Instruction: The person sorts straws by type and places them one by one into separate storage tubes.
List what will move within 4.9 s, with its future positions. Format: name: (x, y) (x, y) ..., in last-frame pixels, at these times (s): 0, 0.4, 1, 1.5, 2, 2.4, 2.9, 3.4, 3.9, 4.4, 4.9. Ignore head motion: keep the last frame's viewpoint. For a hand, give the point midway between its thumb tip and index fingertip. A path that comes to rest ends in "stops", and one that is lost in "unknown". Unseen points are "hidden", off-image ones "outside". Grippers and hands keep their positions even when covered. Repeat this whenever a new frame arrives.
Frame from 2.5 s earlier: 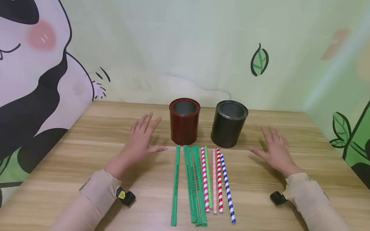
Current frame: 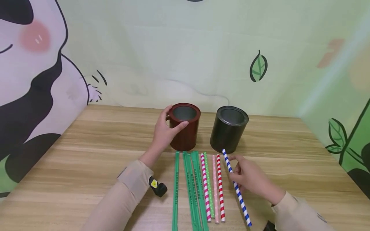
blue and white striped straw: (237, 187) (235, 148) (220, 82) (199, 97) (196, 102) (191, 109) stops
right hand: (223, 162) (226, 128) (217, 74) (198, 88) (195, 95) (196, 94) (205, 94) (207, 125) (211, 150) (213, 162) (212, 162)

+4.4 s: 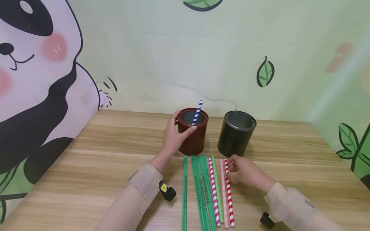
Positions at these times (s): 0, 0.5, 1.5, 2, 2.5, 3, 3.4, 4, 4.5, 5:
red and white striped straw: (229, 192) (231, 192) (240, 186) (241, 164) (230, 119) (225, 92) (213, 100) (204, 108) (200, 113) (201, 113)
right hand: (221, 167) (220, 167) (225, 160) (226, 139) (225, 102) (226, 82) (216, 89) (203, 102) (200, 102) (210, 94)

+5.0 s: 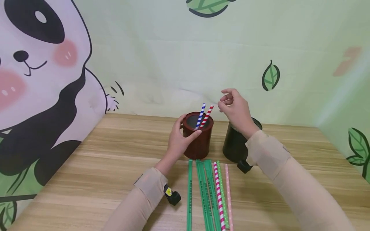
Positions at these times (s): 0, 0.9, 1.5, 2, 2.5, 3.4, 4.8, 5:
light pink patterned straw: (229, 198) (229, 198) (229, 198) (229, 198) (229, 199) (237, 198) (244, 163) (242, 142)
right hand: (215, 99) (224, 126) (222, 151) (221, 165) (222, 170) (221, 171) (229, 137) (231, 119)

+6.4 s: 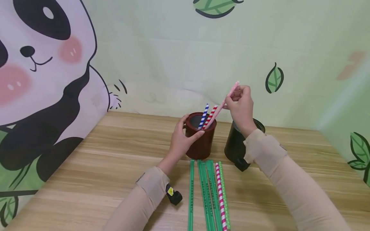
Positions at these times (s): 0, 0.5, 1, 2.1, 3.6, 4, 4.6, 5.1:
light pink patterned straw: (221, 107) (213, 115) stops
right hand: (224, 95) (213, 107) (209, 109) (224, 109) (220, 160) (218, 168) stops

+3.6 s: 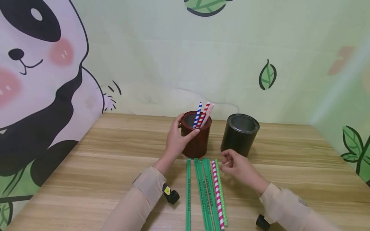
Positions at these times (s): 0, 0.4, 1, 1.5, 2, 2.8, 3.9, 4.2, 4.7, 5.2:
light green dotted straw: (221, 192) (221, 192) (221, 192) (226, 191) (228, 192) (234, 180) (227, 100) (223, 99) (216, 106) (210, 112)
right hand: (216, 158) (215, 166) (213, 166) (213, 167) (213, 166) (220, 153) (229, 89) (226, 91) (217, 99) (209, 107)

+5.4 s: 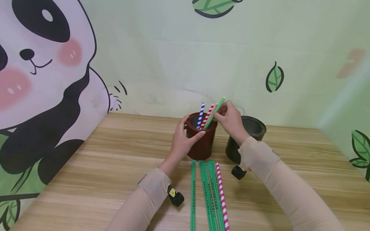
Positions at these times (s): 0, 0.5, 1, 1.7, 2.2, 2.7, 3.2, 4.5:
magenta and white striped straw: (222, 197) (222, 197) (222, 197) (222, 197) (222, 197) (222, 197) (223, 197) (232, 183)
right hand: (212, 111) (213, 110) (222, 113) (221, 140) (218, 161) (216, 170) (214, 171) (220, 157)

